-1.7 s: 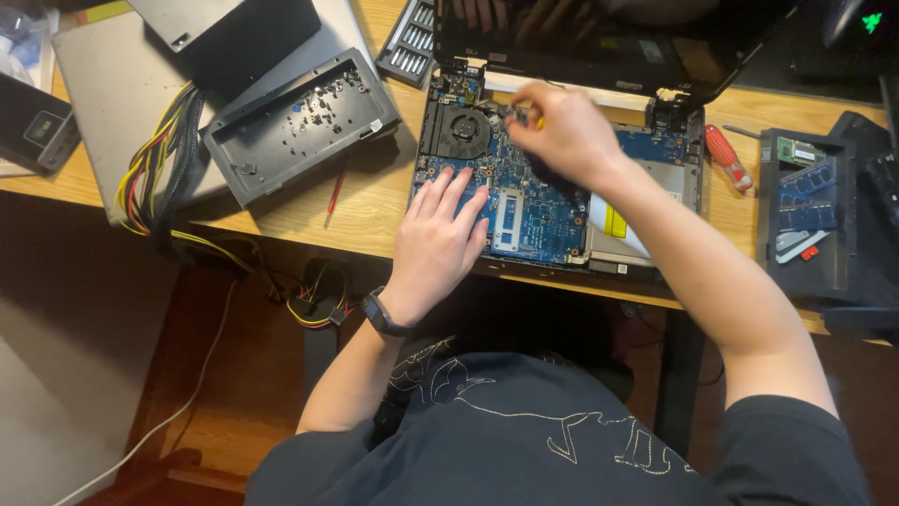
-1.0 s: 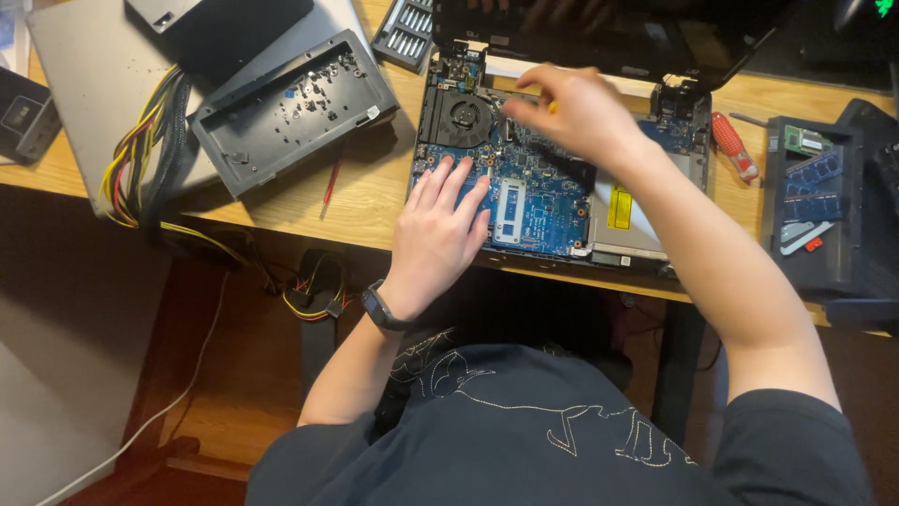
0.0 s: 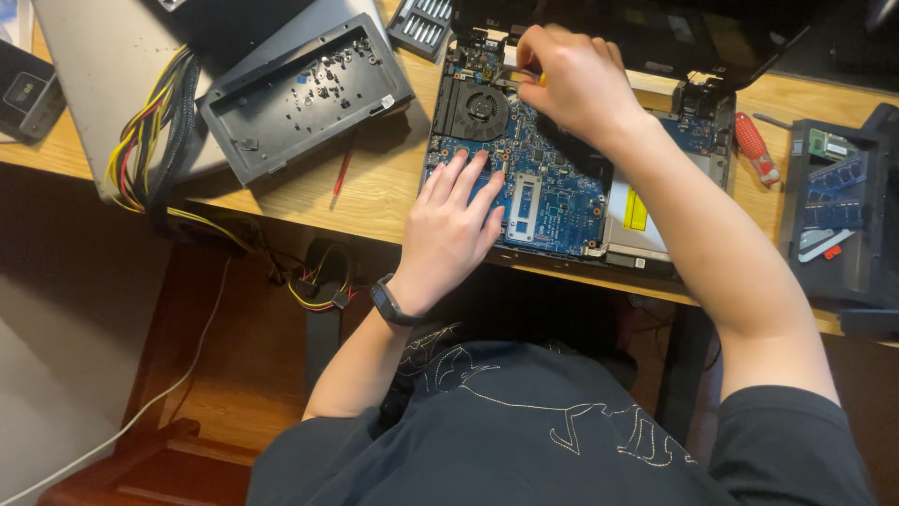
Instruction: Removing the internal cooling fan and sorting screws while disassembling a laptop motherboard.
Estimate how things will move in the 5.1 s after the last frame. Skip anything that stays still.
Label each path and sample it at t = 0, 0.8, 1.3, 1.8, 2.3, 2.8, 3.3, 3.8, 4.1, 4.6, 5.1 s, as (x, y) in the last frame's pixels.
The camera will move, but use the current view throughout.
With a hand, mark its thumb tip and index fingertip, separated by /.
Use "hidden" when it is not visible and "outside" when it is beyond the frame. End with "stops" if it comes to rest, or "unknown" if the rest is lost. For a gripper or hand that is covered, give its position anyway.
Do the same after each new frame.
black laptop cooling fan: (478, 111) (478, 111) (478, 111) (478, 111) (478, 111) (480, 111) (482, 115) (529, 100) (538, 140) (575, 177) (582, 199)
yellow-handled screwdriver: (542, 79) (511, 62) (526, 46) (565, 38) (551, 119) (533, 100) (540, 90) (576, 62) (608, 110) (661, 174) (677, 201)
left hand: (498, 211)/(497, 175) (526, 265)/(531, 248) (581, 342)/(584, 329) (572, 336)/(576, 327) (494, 195)/(495, 176) (493, 191)/(493, 164) (471, 194)/(487, 166) (475, 186)/(484, 166) (516, 182)/(508, 149) (546, 195)/(550, 165) (553, 212)/(562, 178)
right hand: (521, 82)/(525, 60) (475, 77)/(480, 20) (503, 44)/(503, 1) (530, 34)/(524, 11) (533, 130)/(528, 115) (514, 110)/(505, 85) (506, 116)/(509, 93) (544, 71)/(534, 64) (562, 120)/(557, 98) (605, 173)/(604, 148) (615, 196)/(613, 173)

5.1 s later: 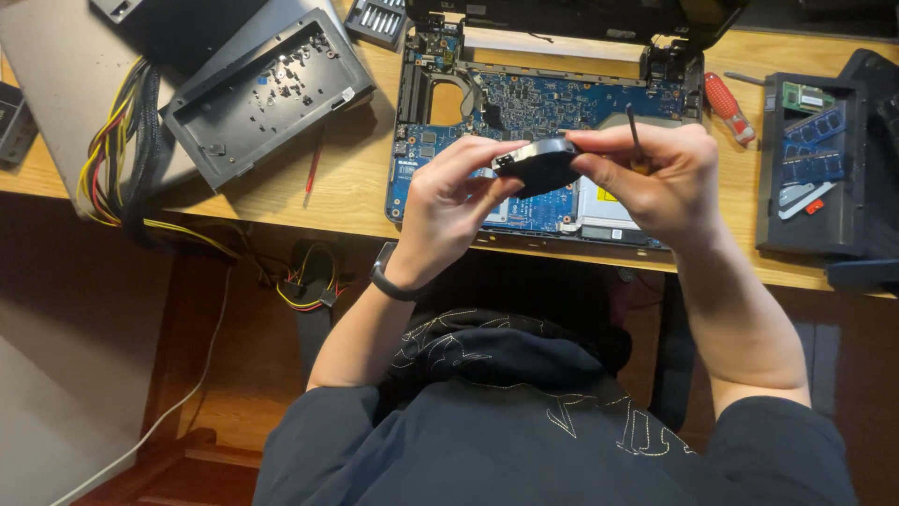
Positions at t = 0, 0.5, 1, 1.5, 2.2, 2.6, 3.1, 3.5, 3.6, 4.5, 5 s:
black laptop cooling fan: (538, 163) (541, 175) (554, 177) (560, 179) (550, 165) (562, 150) (553, 164) (551, 169) (552, 169) (549, 193) (533, 191)
yellow-handled screwdriver: (639, 162) (633, 191) (623, 187) (616, 187) (627, 182) (627, 201) (613, 213) (612, 216) (611, 215) (606, 193) (590, 195)
left hand: (518, 182)/(524, 147) (523, 189)/(525, 166) (540, 206)/(529, 184) (555, 216)/(543, 176) (522, 210)/(547, 183) (517, 189)/(523, 156) (525, 182)/(527, 149) (522, 185)/(526, 159) (524, 186)/(527, 159) (536, 198)/(538, 175) (526, 194)/(532, 173)
right hand: (579, 162)/(575, 139) (566, 169)/(593, 155) (584, 159)/(602, 141) (590, 166)/(608, 147) (604, 164)/(589, 132) (588, 178)/(619, 132) (570, 192)/(605, 154) (569, 197)/(606, 153) (569, 197)/(606, 155) (590, 202)/(576, 179) (561, 203)/(582, 183)

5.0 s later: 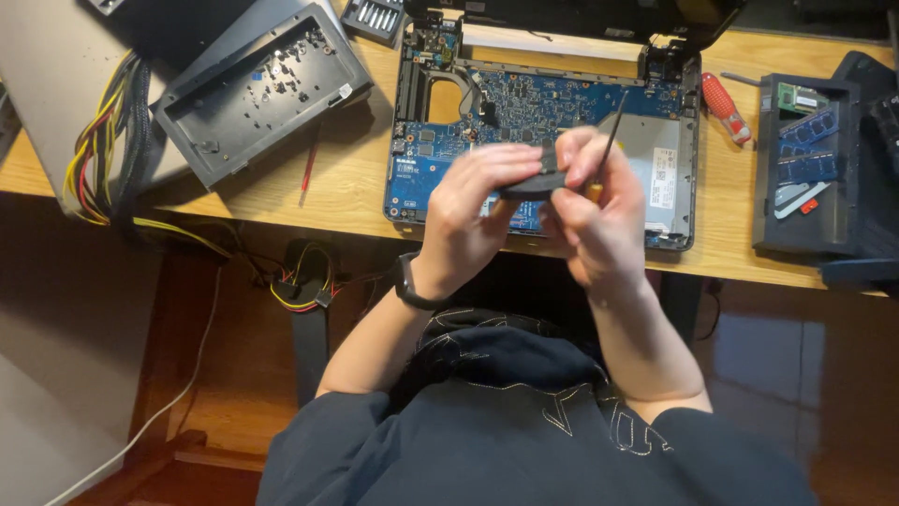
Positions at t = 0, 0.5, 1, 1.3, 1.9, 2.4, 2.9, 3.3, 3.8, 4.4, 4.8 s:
black laptop cooling fan: (535, 183) (544, 170) (536, 183) (484, 167) (488, 165) (457, 164) (457, 164) (457, 164) (457, 164) hidden hidden
yellow-handled screwdriver: (594, 187) (594, 201) (597, 192) (579, 177) (551, 148) (619, 132) (619, 127) (623, 152) stops
dark gray tray of screws: (263, 94) (263, 94) (263, 94) (263, 94) (263, 94) (263, 94) (263, 94) (245, 85) (267, 88) (461, 133) (512, 160)
left hand: (526, 185)/(534, 164) (535, 175)/(531, 159) (520, 184)/(521, 166) (487, 178)/(482, 149) (487, 200)/(464, 152) (266, 160)/(233, 138) (267, 156)/(213, 125) (279, 148)/(136, 124) (268, 155)/(128, 135) (427, 207)/(334, 145) (475, 217)/(411, 154)
right hand: (563, 195)/(585, 174) (595, 174)/(579, 146) (588, 174)/(599, 154) (534, 171)/(539, 146) (516, 148)/(520, 125) (607, 123)/(603, 115) (606, 118)/(609, 101) (414, 92)/(412, 53) (362, 114)/(351, 31) (535, 184)/(562, 112) (575, 218)/(613, 159)

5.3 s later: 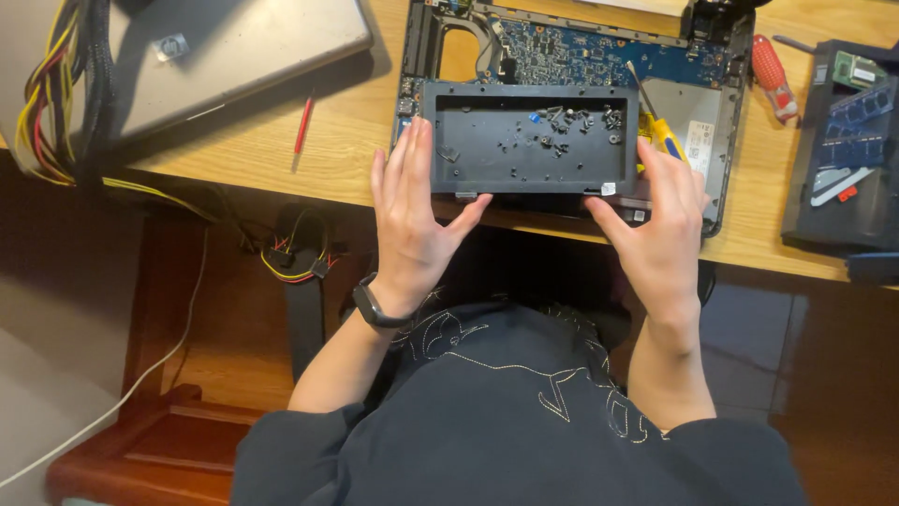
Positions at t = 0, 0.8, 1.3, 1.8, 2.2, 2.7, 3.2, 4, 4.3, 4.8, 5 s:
left hand: (480, 196)/(421, 126) (484, 195)/(416, 123) (484, 199)/(415, 126) (484, 199)/(422, 129) (484, 200)/(426, 131) (484, 201)/(427, 134) (486, 200)/(430, 133) (490, 206)/(438, 138) (487, 202)/(442, 140) (476, 200)/(464, 177) (479, 200)/(469, 180)
right hand: (591, 204)/(642, 141) (594, 153)/(600, 139) (570, 132)/(578, 127) (603, 129)/(602, 126) (596, 130)/(596, 126) (589, 134)/(603, 138) (597, 136)/(598, 129) (684, 109)/(688, 107) (702, 109)/(701, 111) (671, 126)/(680, 116) (653, 125)/(657, 117)

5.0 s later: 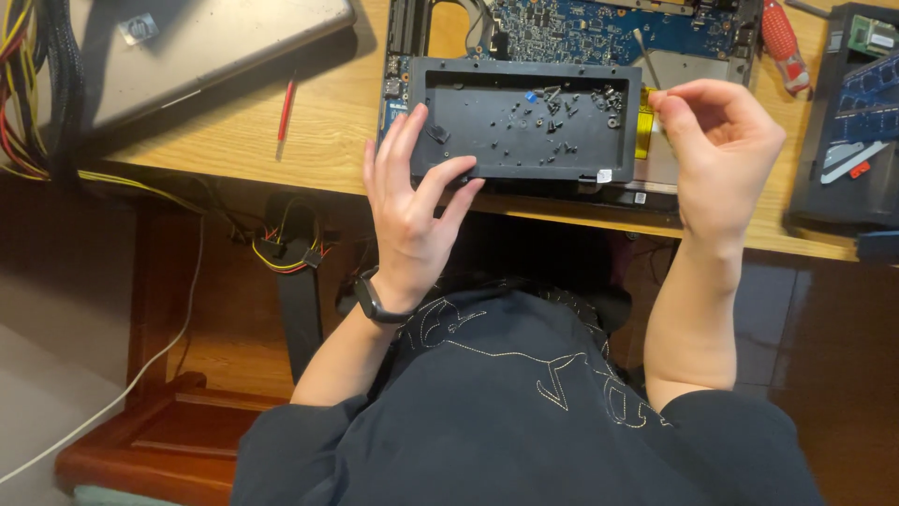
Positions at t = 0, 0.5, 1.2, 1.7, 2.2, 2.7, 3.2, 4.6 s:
left hand: (476, 182)/(466, 161) (479, 183)/(443, 131) (471, 176)/(398, 100) (470, 176)/(402, 104) (468, 177)/(402, 107) (466, 180)/(401, 107) (464, 179)/(400, 109) (466, 171)/(393, 105)
right hand: (666, 98)/(672, 90) (651, 104)/(656, 104) (617, 127)/(623, 124) (643, 143)/(645, 122) (633, 147)/(639, 120) (643, 147)/(643, 122) (653, 146)/(643, 126) (553, 156)/(576, 117)

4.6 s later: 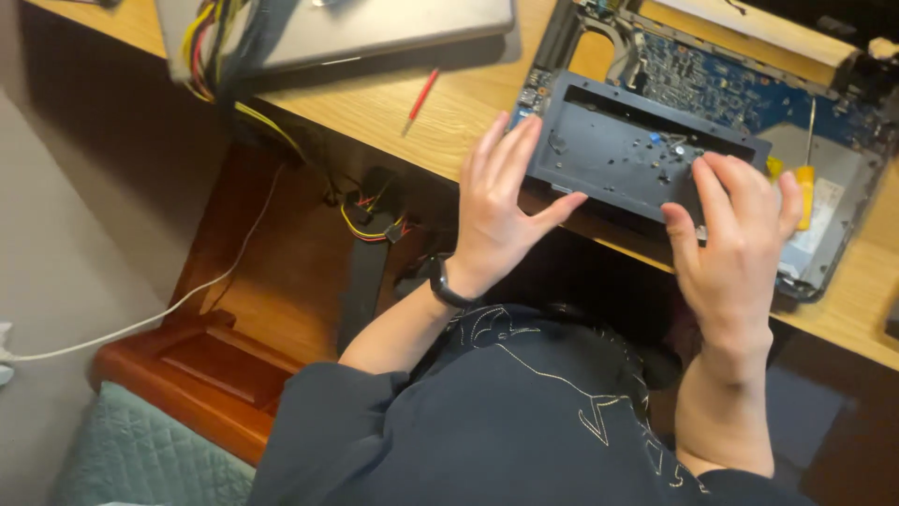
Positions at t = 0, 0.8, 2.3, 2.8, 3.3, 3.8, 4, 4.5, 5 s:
dark gray tray of screws: (646, 155) (658, 160) (657, 166) (657, 165) (654, 165) (646, 168) (651, 170) stops
left hand: (575, 196)/(532, 121) (581, 203)/(545, 125) (581, 206)/(547, 129) (581, 208)/(546, 131) stops
right hand: (661, 204)/(695, 173) (662, 189)/(677, 149) (653, 194)/(650, 172) (750, 169)/(746, 154) (747, 182)/(750, 174) (700, 184)/(705, 171) (701, 182)/(707, 167) (667, 190)/(671, 178) (667, 194)/(673, 183)

